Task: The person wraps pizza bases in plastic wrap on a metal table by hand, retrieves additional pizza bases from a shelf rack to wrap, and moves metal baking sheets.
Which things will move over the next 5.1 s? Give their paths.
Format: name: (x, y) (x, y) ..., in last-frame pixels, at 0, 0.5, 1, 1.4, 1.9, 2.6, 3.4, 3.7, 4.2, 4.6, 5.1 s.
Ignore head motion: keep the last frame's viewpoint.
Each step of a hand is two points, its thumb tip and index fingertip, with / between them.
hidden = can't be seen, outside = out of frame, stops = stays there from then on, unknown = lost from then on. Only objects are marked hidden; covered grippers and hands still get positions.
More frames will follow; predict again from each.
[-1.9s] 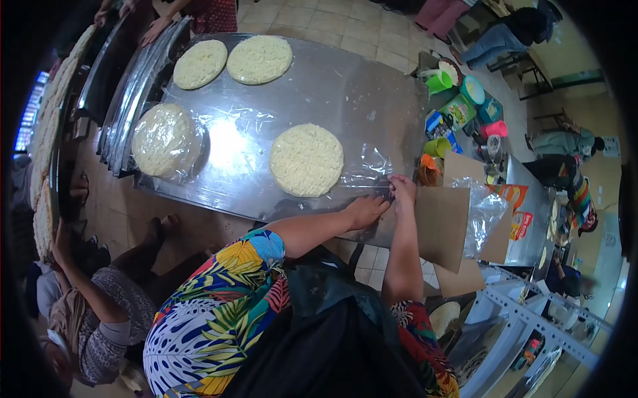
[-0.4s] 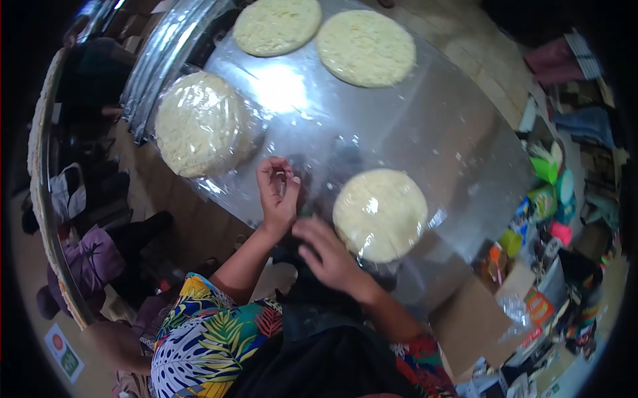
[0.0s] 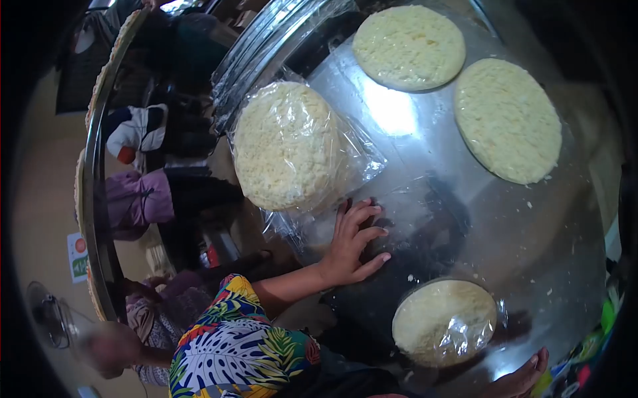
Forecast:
clear plastic wrap sheet: (414, 289) (409, 313) (409, 313) (409, 313) (411, 316) (417, 317) (407, 296) (411, 285) (400, 271) (385, 249) (397, 243)
left hand: (385, 253)/(386, 231) (392, 255)/(387, 220) (403, 304)/(397, 277) (407, 349)/(419, 316) (382, 357)/(391, 328) outside (355, 251)/(356, 237) (360, 256)/(363, 242) (350, 247)/(351, 229) (338, 237)/(338, 219) (330, 224)/(338, 206)
right hand: (534, 354)/(546, 343) (545, 319)/(555, 312) (528, 347)/(536, 339) (429, 387)/(456, 367) (395, 387)/(403, 377) (497, 359)/(511, 348) (498, 245)/(499, 226) (429, 210)/(421, 195) (403, 173)/(398, 161) (374, 151)/(373, 143) (379, 144)/(365, 128)

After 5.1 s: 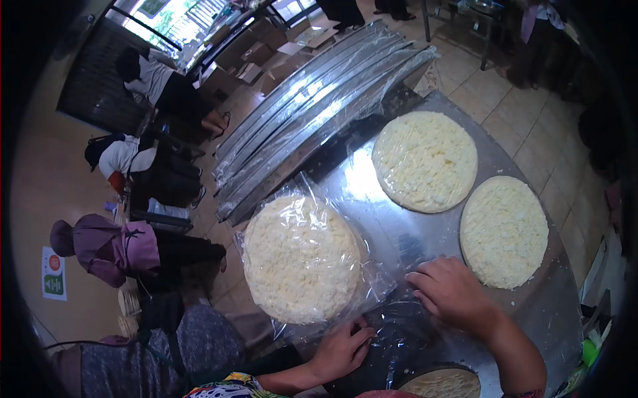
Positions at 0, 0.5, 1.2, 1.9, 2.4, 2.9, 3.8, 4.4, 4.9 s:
round cheese-topped pizza base: (442, 385) (442, 385) (442, 385) (442, 385) (442, 385) (442, 385) (442, 385) (444, 396) outside
clear plastic wrap sheet: (414, 343) (408, 373) (429, 386) outside outside outside outside (446, 395) (451, 396)
left hand: (366, 346)/(374, 332) (364, 339)/(376, 332) outside/(419, 370) outside outside outside outside outside/(439, 385) outside/(437, 391)
right hand: (427, 293)/(417, 280) (541, 350)/(550, 335) outside outside/(495, 394) outside/(513, 395) (484, 390)/(492, 384) outside outside outside

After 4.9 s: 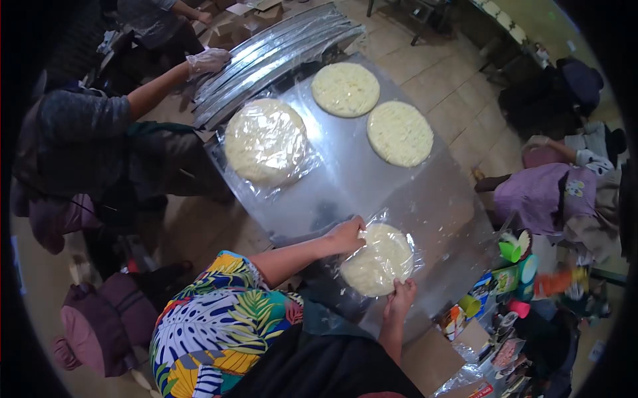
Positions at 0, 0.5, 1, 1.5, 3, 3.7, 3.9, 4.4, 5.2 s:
round cheese-topped pizza base: (377, 260) (312, 152) (259, 137) (279, 118) stops
clear plastic wrap sheet: (379, 258) (321, 155) (265, 140) (282, 124) stops
clear plastic wrap sheet: hidden hidden hidden hidden outside (516, 328) (473, 332) (415, 279) (405, 246)
left hand: (360, 241)/(361, 227) (244, 176)/(242, 144) (211, 162)/(201, 143) (239, 98)/(238, 84) (446, 335)/(453, 335) (496, 352)/(514, 339) (459, 323)/(481, 312) (390, 273)/(426, 280) (394, 216)/(377, 242)
right hand: (397, 276)/(407, 273) (339, 134)/(350, 116) (236, 122)/(243, 92) (364, 141)/(378, 131) outside (457, 371)/(465, 363) (469, 394)/(479, 397) (398, 294)/(443, 286) (434, 281)/(416, 275)

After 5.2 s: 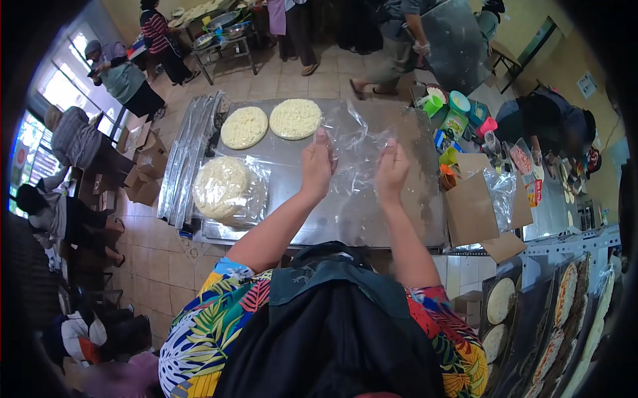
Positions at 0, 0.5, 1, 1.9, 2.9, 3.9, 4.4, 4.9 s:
clear plastic wrap sheet: (356, 151) (361, 165) (374, 210) (372, 210) (374, 205) stops
left hand: (324, 134)/(335, 157) (290, 140)/(303, 152) (316, 178)/(319, 177) (356, 219)/(356, 216) (340, 171)/(343, 165) (259, 131)/(274, 138) (268, 124)/(286, 116) (289, 110)/(303, 101)
right hand: (388, 142)/(379, 155) (431, 156)/(423, 164) (428, 179)/(435, 168) (401, 221)/(400, 216) (394, 171)/(389, 162) (406, 208)/(410, 184) (413, 198)/(415, 185) (419, 220)/(421, 210)

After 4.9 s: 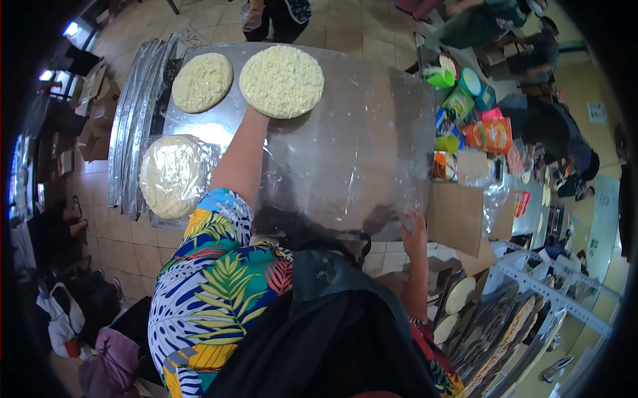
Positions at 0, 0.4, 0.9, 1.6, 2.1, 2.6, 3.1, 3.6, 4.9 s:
round cheese-topped pizza base: (281, 82) (337, 169) (337, 176) stops
clear plastic wrap sheet: (344, 189) (344, 189) (344, 189) (344, 189) (344, 189) (361, 174) (343, 177) (329, 178) (297, 181)
left hand: (262, 68)/(283, 58) (330, 151)/(350, 151) (311, 160)/(330, 161) (337, 198)/(337, 186) (386, 254)/(394, 223) (382, 257)/(381, 231) (360, 197)/(369, 200) (317, 208)/(310, 190) (252, 196)/(249, 198)
right hand: (403, 225)/(407, 214) (412, 231)/(417, 221) (422, 240)/(428, 230) (499, 178)/(501, 168) (408, 229)/(427, 223) (405, 224)/(407, 225) (377, 224)/(383, 221) (342, 235)/(347, 220) (260, 127)/(260, 122)

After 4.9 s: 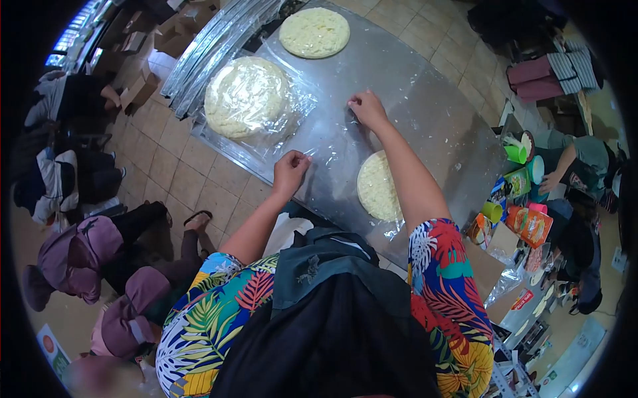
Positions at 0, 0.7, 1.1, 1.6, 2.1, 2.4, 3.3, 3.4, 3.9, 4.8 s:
round cheese-topped pizza base: (385, 185) (385, 185) (385, 185) (385, 185) (385, 185) (385, 185) (392, 172) (381, 144) (248, 98) (243, 95)
clear plastic wrap sheet: (349, 169) (362, 177) (360, 179) (356, 175) (383, 187) (389, 187) (395, 169) (384, 143) (258, 101) (248, 100)
left hand: (310, 158)/(305, 159) (311, 151)/(306, 154) (304, 147)/(301, 149) (307, 152)/(303, 157) (367, 186)/(363, 186) (388, 224)/(385, 215) (365, 174)/(364, 159) (337, 160)/(336, 146) (204, 140)/(207, 134) (166, 103)/(167, 99)
right hand: (352, 102)/(353, 97) (410, 133)/(416, 123) (332, 154)/(325, 144) (340, 137)/(340, 116) (376, 173)/(393, 152) (435, 200)/(453, 193) (427, 176)/(420, 171) (421, 141)/(413, 138) (245, 52)/(251, 50) (314, 90)/(329, 70)

